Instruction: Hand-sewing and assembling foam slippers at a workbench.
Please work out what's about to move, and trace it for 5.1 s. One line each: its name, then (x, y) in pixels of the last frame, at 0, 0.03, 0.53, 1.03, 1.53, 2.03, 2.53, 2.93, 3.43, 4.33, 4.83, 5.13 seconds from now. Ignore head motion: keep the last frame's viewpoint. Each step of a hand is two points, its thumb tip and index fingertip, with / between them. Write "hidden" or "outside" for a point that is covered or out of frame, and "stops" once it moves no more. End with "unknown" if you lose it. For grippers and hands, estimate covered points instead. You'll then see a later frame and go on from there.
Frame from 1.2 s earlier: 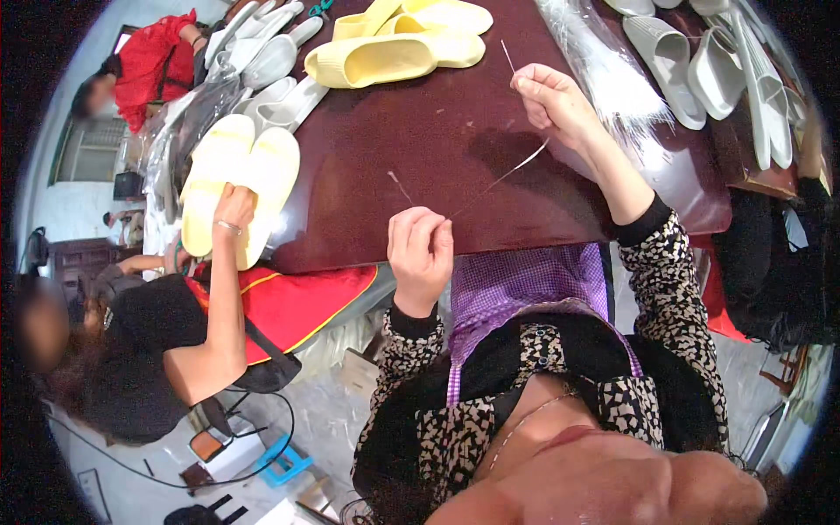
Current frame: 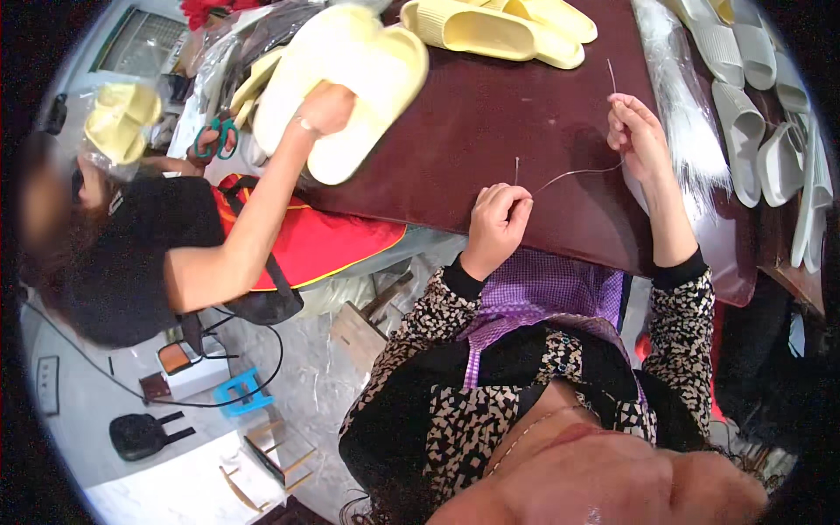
thin clear plastic loop fastener: (587, 171) (588, 170) (592, 165) (593, 163) (597, 165) (605, 164) (607, 153) (598, 151) (606, 147) (605, 150) (603, 156) (598, 162)
left hand: (528, 200)/(525, 199) (528, 200)/(525, 199) (517, 200)/(516, 195) (511, 197)/(507, 202) (516, 202)/(506, 210) (515, 201)/(513, 199) (498, 190)/(498, 193) (487, 179)/(482, 182) (488, 187)/(475, 201) (490, 193)/(478, 205) (496, 196)/(488, 201) (510, 205)/(504, 205)
right hand: (615, 104)/(609, 101) (615, 103)/(610, 100) (618, 100)/(611, 98) (629, 99)/(623, 95) (627, 101)/(621, 97) (625, 98)/(619, 95) (626, 97)/(620, 93) (629, 96)/(626, 92) (630, 95)/(629, 92) (625, 96)/(624, 92) (637, 96)/(631, 91) (638, 94)/(631, 89)

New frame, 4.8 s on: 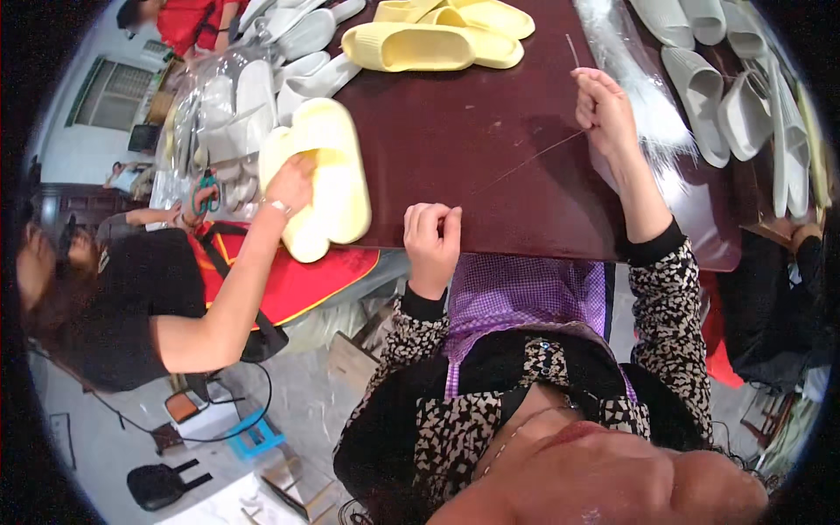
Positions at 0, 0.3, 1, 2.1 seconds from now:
thin clear plastic loop fastener: (554, 146) (551, 153) (567, 151) (484, 124)
left hand: (452, 208)/(445, 214) (468, 214)/(462, 216) (482, 228)/(477, 219) (387, 100)/(385, 99)
right hand: (580, 76)/(573, 73) (581, 74)/(574, 71) (598, 68)/(589, 64) (514, 153)/(507, 153)

